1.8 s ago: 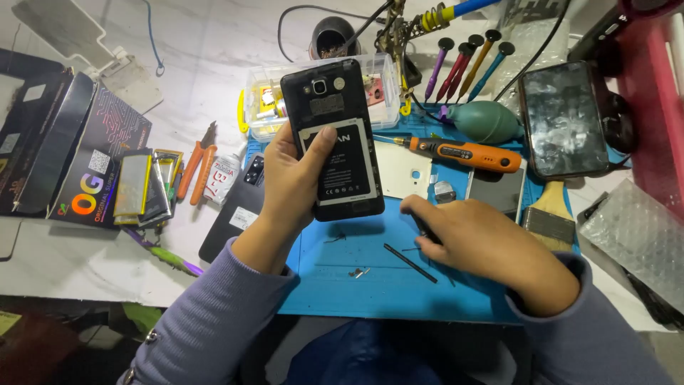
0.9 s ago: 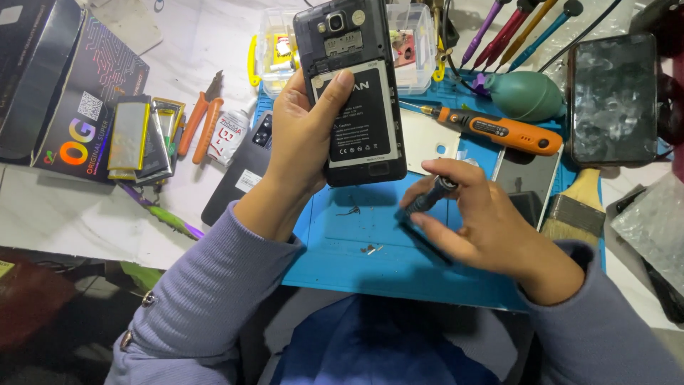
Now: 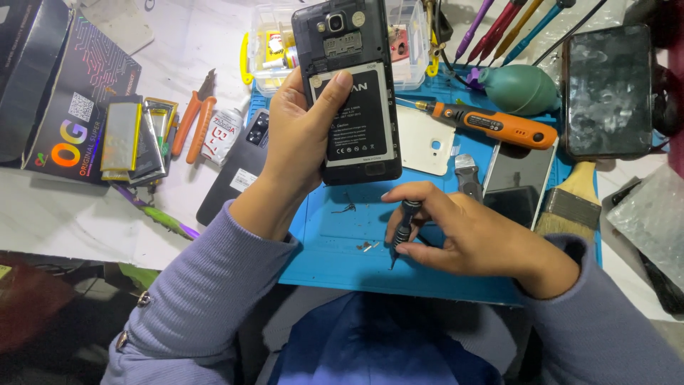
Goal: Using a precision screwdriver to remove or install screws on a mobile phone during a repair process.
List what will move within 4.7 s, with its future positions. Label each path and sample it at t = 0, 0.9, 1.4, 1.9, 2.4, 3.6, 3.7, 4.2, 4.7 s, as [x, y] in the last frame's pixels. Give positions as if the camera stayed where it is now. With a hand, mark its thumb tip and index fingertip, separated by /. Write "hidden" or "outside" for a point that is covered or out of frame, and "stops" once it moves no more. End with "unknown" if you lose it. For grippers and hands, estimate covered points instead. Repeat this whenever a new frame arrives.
black phone with exposed Advan battery: [347, 91] [416, 160] [416, 160] [416, 161] [415, 161] [405, 144] [400, 138] [392, 130] [396, 132]
dark metal precision screwdriver: [403, 230] [554, 113] [556, 114] [549, 114] [551, 113] [511, 159] [503, 157] [473, 152] [472, 147]
left hand: [345, 78]/[347, 65] [421, 149]/[422, 134] [422, 148]/[421, 137] [422, 148]/[422, 136] [420, 149]/[420, 137] [405, 143]/[403, 127] [401, 137]/[394, 126] [392, 135]/[374, 136] [394, 138]/[368, 146]
right hand: [401, 253]/[386, 203] [541, 113]/[611, 70] [536, 114]/[608, 72] [531, 113]/[596, 73] [532, 112]/[605, 66] [483, 169]/[514, 163] [474, 167]/[516, 178] [456, 153]/[480, 153] [469, 145]/[476, 151]

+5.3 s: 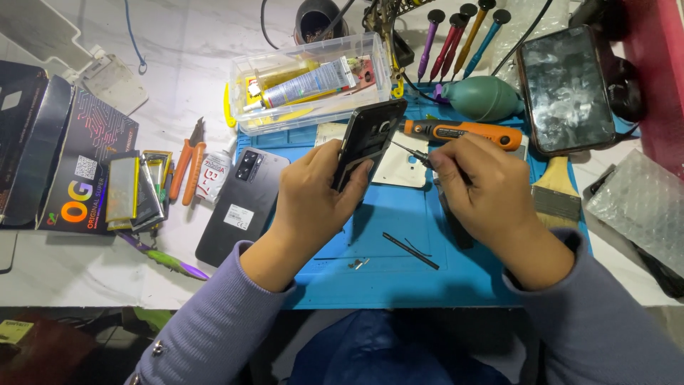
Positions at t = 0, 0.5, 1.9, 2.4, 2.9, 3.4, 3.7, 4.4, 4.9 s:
black phone with exposed Advan battery: [363, 156] [362, 154] [346, 147] [351, 148] [369, 180] [377, 194] stops
dark metal precision screwdriver: [436, 165] [432, 170] [428, 174] [424, 186] [444, 170] [428, 175] stops
left hand: [363, 163]/[345, 173] [359, 159]/[344, 174] [345, 141]/[336, 142] [349, 147]/[342, 139] [371, 165]/[354, 123] [377, 167]/[369, 164] [373, 165]/[368, 168] [370, 164]/[372, 164] [371, 167]/[373, 165]
right hand: [434, 153]/[436, 160] [416, 166]/[427, 157] [409, 169]/[407, 154] [408, 181]/[405, 169] [422, 177]/[423, 159] [415, 182]/[414, 164] [415, 186]/[412, 167] [415, 186]/[412, 165] [415, 188]/[408, 170]

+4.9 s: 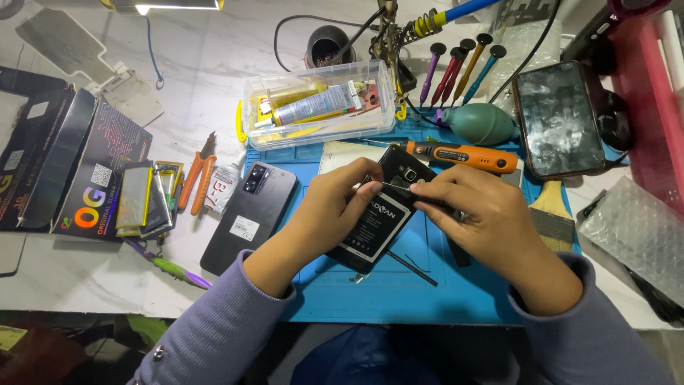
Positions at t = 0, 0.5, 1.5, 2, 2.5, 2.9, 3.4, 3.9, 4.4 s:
dark metal precision screwdriver: [429, 199] [436, 198] [444, 194] [448, 195] [449, 196] [449, 198] [440, 201] stops
left hand: [377, 185]/[378, 183] [372, 187]/[371, 151] [373, 192]/[382, 165] [373, 193]/[383, 163] [380, 203]/[396, 165] [381, 204]/[397, 164] [381, 206]/[395, 166] [380, 208]/[391, 161] [382, 209]/[391, 160]
right hand: [418, 206]/[412, 189] [420, 202]/[419, 185] [431, 191]/[429, 178] [431, 191]/[431, 180] [438, 204]/[444, 190] [431, 199]/[432, 190] [422, 211]/[428, 190] [426, 197]/[427, 179] [423, 201]/[423, 187]

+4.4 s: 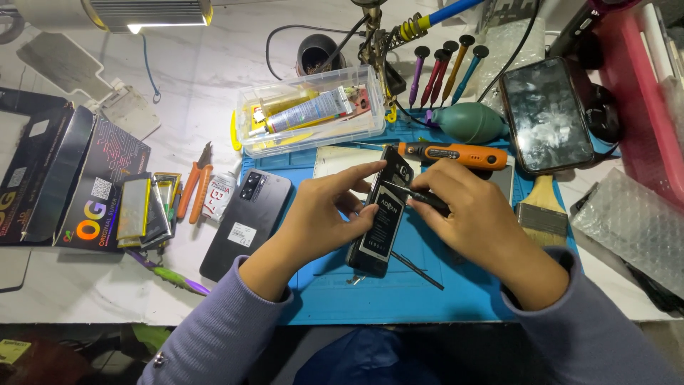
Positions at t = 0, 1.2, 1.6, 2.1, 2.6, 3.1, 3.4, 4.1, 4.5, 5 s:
black phone with exposed Advan battery: [381, 212] [387, 168] [391, 164] [391, 163] [406, 145] [398, 135] [386, 139] [336, 118] [284, 102] [305, 109]
dark metal precision screwdriver: [429, 198] [456, 169] [444, 180] [448, 178] [455, 162] [450, 172] [437, 191] [419, 199] [402, 214] [404, 203]
left hand: [373, 209]/[379, 161] [355, 182]/[337, 121] [355, 185]/[350, 135] [367, 187]/[381, 171] [383, 219]/[399, 180] [378, 209]/[388, 167] [391, 216]/[386, 172] [368, 193]/[359, 177] [326, 148]/[318, 138] [340, 162]/[331, 147]
right hand: [412, 200]/[412, 186] [427, 175]/[446, 154] [397, 201]/[403, 172] [413, 191]/[410, 165] [431, 172]/[425, 157] [421, 186]/[418, 166] [405, 198]/[404, 179] [400, 208]/[400, 183] [400, 218]/[384, 199] [406, 208]/[398, 201]

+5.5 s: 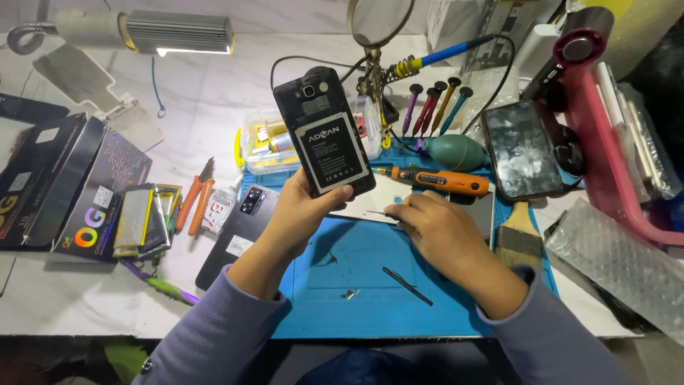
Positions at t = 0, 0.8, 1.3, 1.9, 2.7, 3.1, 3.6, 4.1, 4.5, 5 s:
black phone with exposed Advan battery: [324, 136] [326, 138] [324, 134] [329, 134] [328, 138] [333, 141] [333, 142] [334, 145] [340, 154] [349, 164]
dark metal precision screwdriver: [406, 218] [399, 221] [398, 218] [416, 204] [416, 205] [418, 206] stops
left hand: [353, 189]/[343, 172] [352, 192]/[344, 175] [350, 191]/[340, 175] [354, 194]/[346, 175] [354, 192]/[346, 176] [357, 193]/[348, 177] [357, 194]/[348, 177] [358, 191]/[349, 177] [357, 190]/[352, 181] [356, 190]/[356, 186]
right hand: [401, 222]/[392, 215] [394, 217]/[390, 217] [395, 220]/[390, 215] [413, 209]/[407, 201] [412, 209]/[405, 199] [416, 205]/[407, 200] [416, 205]/[410, 200] [416, 205]/[408, 200] [417, 206]/[409, 203] [423, 203]/[415, 200]

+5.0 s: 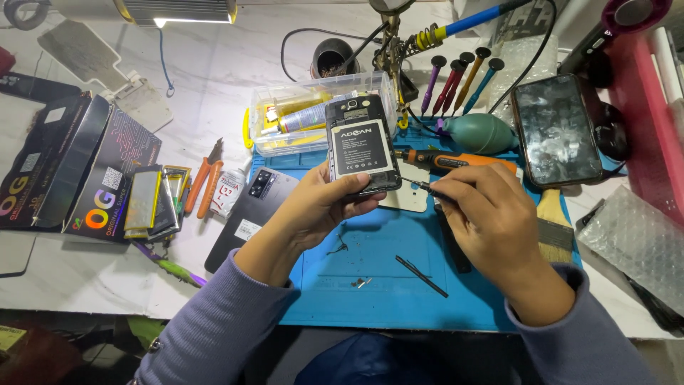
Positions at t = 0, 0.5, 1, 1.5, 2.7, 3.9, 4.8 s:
black phone with exposed Advan battery: [363, 147] [364, 148] [362, 146] [352, 134] [353, 134] [350, 125] [350, 131]
right hand: [444, 190]/[435, 186] [449, 192]/[435, 195] [450, 190]/[435, 194] [434, 191]/[430, 180] [437, 193]/[430, 182] [444, 196]/[428, 189] [430, 195]/[425, 178]

